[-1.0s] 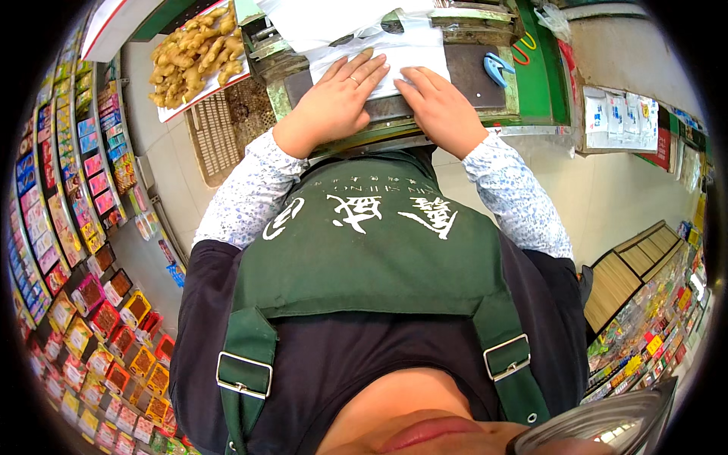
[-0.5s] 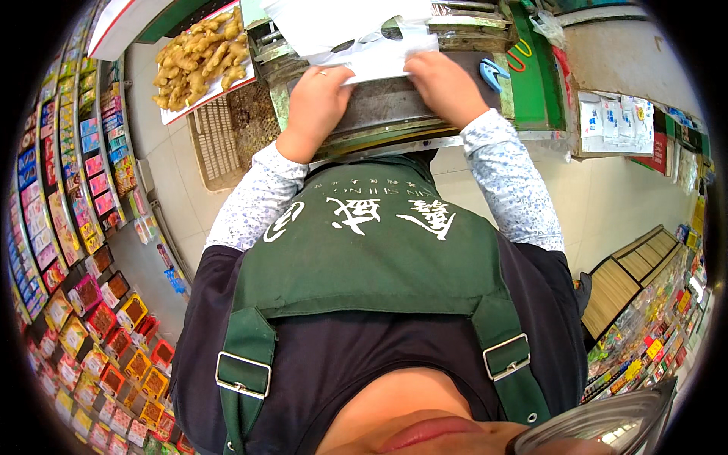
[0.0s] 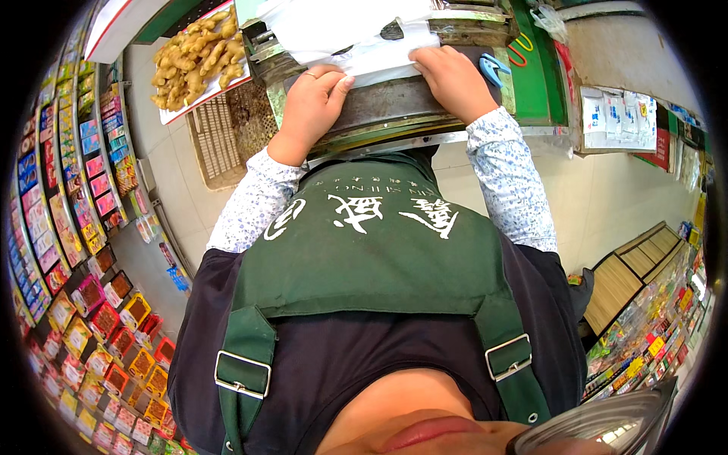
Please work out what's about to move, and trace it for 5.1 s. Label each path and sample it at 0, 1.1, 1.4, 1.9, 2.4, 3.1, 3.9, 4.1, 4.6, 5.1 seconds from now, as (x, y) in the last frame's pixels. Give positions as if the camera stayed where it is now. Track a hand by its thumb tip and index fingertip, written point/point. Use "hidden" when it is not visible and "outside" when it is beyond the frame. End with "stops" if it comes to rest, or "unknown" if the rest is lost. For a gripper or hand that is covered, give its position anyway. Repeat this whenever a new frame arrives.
stack of white plastic bags: (364, 41) (360, 40) (362, 38) (366, 44) (357, 39) (364, 50) (363, 57) stops
small blue stapler: (493, 68) (493, 68) (493, 68) (493, 68) (493, 68) (494, 62) (415, 92) (413, 86) (419, 83) (435, 60)
left hand: (350, 81)/(345, 79) (327, 86)/(346, 68) (340, 87)/(344, 74) (349, 88)/(351, 81) (360, 102)/(368, 84) (396, 76)/(399, 83) (392, 75)/(396, 89) (392, 75)/(394, 89) (395, 76)/(395, 87) (396, 81)/(393, 86)
right hand: (419, 67)/(417, 60) (402, 95)/(412, 57) (414, 86)/(425, 52) (359, 70)/(359, 94) (395, 48)/(397, 64) (448, 53)/(455, 70) (435, 93)/(422, 111) (430, 89)/(418, 108) (433, 87)/(419, 100) (446, 72)/(430, 71)

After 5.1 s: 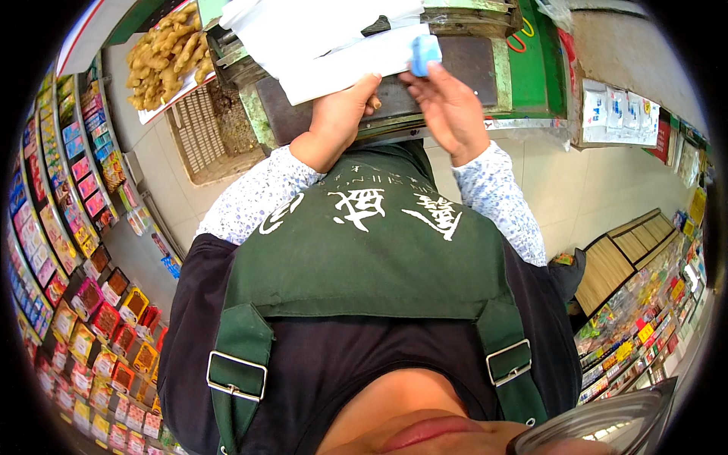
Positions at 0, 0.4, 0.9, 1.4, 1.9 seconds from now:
small blue stapler: (424, 55) (400, 95) (395, 83) (395, 83) (390, 70)
right hand: (436, 67)/(418, 65) (416, 100)/(410, 122) (415, 81)/(400, 101) (412, 83)/(400, 94) (411, 66)/(393, 74)

